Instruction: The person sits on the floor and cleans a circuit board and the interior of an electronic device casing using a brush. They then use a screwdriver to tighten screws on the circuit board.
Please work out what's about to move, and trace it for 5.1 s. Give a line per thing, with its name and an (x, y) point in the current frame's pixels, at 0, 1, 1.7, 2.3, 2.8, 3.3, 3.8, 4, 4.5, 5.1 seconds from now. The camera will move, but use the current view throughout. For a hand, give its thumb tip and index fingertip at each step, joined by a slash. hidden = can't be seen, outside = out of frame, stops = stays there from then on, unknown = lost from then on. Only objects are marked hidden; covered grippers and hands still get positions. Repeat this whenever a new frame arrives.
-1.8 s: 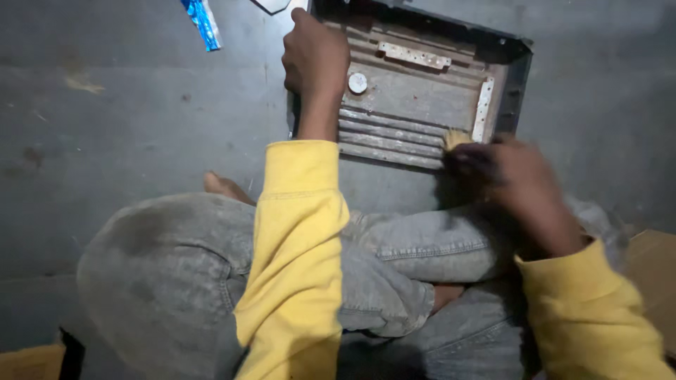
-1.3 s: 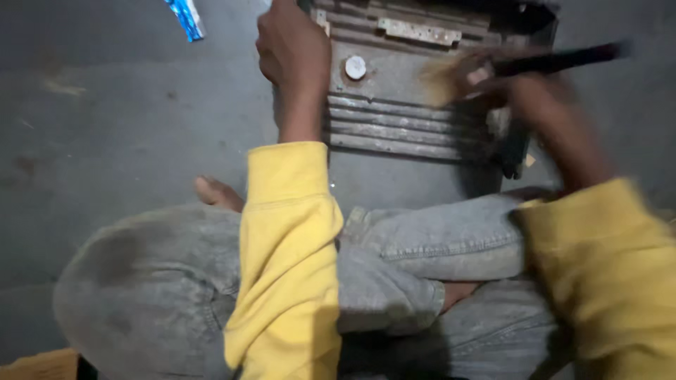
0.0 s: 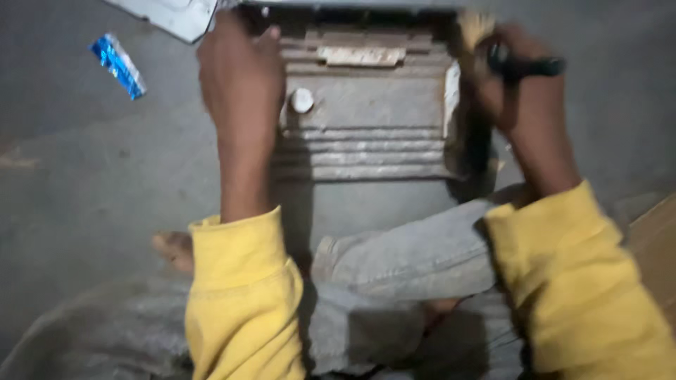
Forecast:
black metal device casing: (359, 97) (368, 95) (370, 92) (369, 94) (368, 99) (371, 100) (372, 96) (375, 100) (371, 106) (369, 100)
black-handled paint brush: (505, 55) (397, 153) (379, 139) (395, 106) (392, 111) (396, 102) (544, 15) (489, 39) (542, 33) (520, 46)
left hand: (274, 35)/(241, 25) (270, 52)/(227, 49) (272, 53)/(230, 48) (270, 58)/(227, 49) (272, 59)/(230, 53) stops
right hand: (484, 73)/(493, 55) (406, 153)/(408, 116) (398, 137)/(402, 94) (421, 103)/(422, 48) (418, 98)/(416, 48) (418, 98)/(431, 49) (514, 7)/(526, 7) (479, 25)/(484, 29) (496, 31)/(503, 30) (479, 51)/(482, 30)

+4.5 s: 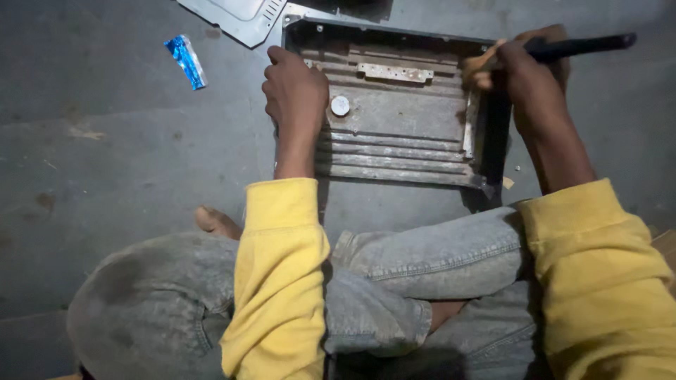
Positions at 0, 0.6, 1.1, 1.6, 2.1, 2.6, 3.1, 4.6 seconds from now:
black-handled paint brush: (537, 53) (519, 63) (514, 58) (529, 47) (515, 55) (461, 61) (460, 45) outside
left hand: (313, 67)/(280, 59) (313, 67)/(280, 59) (312, 66)/(279, 58) (311, 64)/(278, 57) (313, 64)/(280, 58) (311, 65)/(279, 58) (300, 38)/(283, 57) (293, 50)/(275, 55)
right hand: (500, 50)/(505, 49) (485, 65)/(488, 50) (488, 65)/(487, 58) (477, 66)/(501, 38) (455, 66)/(479, 68) (415, 71)/(443, 64) (407, 54)/(433, 64) (489, 19)/(475, 13)

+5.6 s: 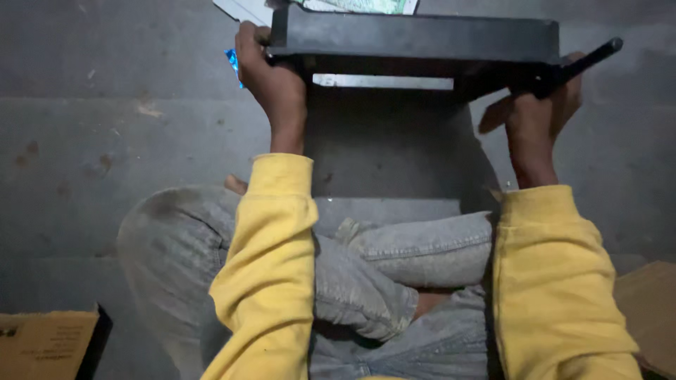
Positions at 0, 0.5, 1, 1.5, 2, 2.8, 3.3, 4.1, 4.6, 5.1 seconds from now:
black metal device casing: (414, 53) (421, 44) (413, 77) (397, 111) (393, 107) (392, 117) stops
black-handled paint brush: (555, 81) (569, 79) (569, 80) (527, 81) (538, 68) hidden hidden (513, 117) stops
circuit board: (364, 5) (364, 5) (364, 5) (364, 5) (364, 5) hidden hidden (391, 58) (402, 124) (396, 127)
left hand: (280, 39)/(267, 42) (280, 36)/(269, 34) (301, 31)/outside (303, 44)/(302, 37) (303, 44)/(296, 40) (325, 25)/(317, 21) (340, 36)/(329, 34) (330, 61)/(339, 85) (368, 155)/(351, 155) (367, 152)/(359, 157)
right hand: (522, 73)/(540, 75) (529, 76)/(546, 77) (543, 74)/(555, 65) (501, 77)/(513, 72) (519, 56)/(520, 64) unknown

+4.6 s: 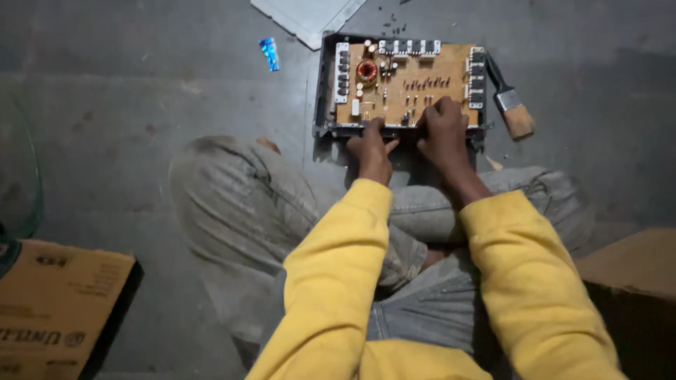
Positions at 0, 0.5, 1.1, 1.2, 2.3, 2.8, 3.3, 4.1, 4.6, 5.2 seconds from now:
left hand: (379, 119)/(365, 126) (379, 116)/(372, 125) (374, 114)/(375, 127) (373, 113)/(377, 132) (377, 119)/(376, 132) (376, 124)/(370, 137) (382, 124)/(395, 145) (382, 16)/(385, 15) outside (421, 24)/(424, 24)
right hand: (422, 141)/(423, 124) (412, 138)/(418, 128) (411, 138)/(417, 128) (412, 136)/(415, 127) (413, 138)/(416, 130) (406, 123)/(413, 115) (405, 103)/(413, 94) (411, 76)/(416, 79) outside outside

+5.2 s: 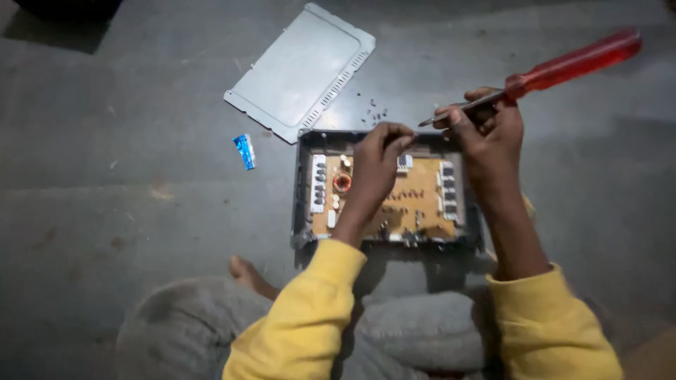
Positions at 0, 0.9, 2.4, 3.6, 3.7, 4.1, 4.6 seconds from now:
red-handled screwdriver: (533, 79) (526, 94) (405, 128) (401, 125) (395, 126) (407, 132) (407, 124)
left hand: (401, 133)/(405, 130) (415, 149)/(417, 144) (368, 180)/(373, 156) (372, 173)/(373, 156) (373, 173)/(373, 155) (370, 180)/(378, 156) (372, 179)/(373, 153)
right hand: (456, 110)/(467, 98) (449, 131)/(458, 120) (391, 162)/(395, 136) (387, 152)/(388, 137) stops

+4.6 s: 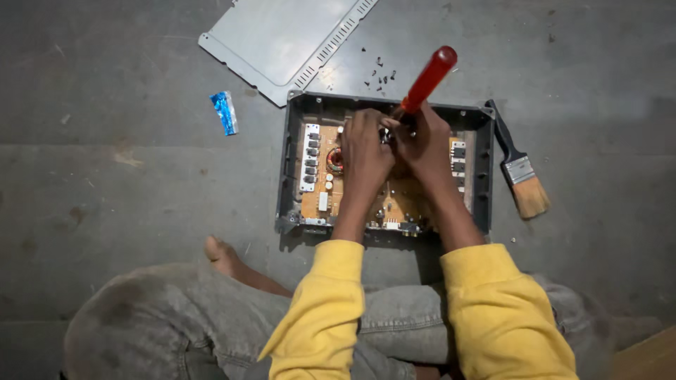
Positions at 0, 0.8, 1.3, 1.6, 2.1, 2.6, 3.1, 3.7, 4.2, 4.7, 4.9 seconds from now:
red-handled screwdriver: (420, 88) (418, 82) (435, 85) (427, 87) (413, 97) (422, 98) (421, 95) (424, 94) (418, 94) (416, 90) (419, 85)
left hand: (377, 146)/(382, 118) (381, 141)/(380, 116) (378, 146)/(385, 120) (373, 145)/(386, 122) (376, 145)/(385, 120) (381, 142)/(384, 123) (381, 139)/(389, 123) (384, 135)/(387, 120) (358, 137)/(368, 107) (393, 133)/(399, 106) (401, 123)/(402, 107)
right hand: (392, 119)/(399, 106) (394, 118)/(399, 103) (409, 121)/(411, 95) (404, 126)/(407, 97) (398, 122)/(409, 104) (391, 120)/(401, 108) (399, 118)/(406, 108) (433, 73)/(465, 31) (408, 90)/(428, 36) (404, 91)/(436, 43) (396, 85)/(433, 39)

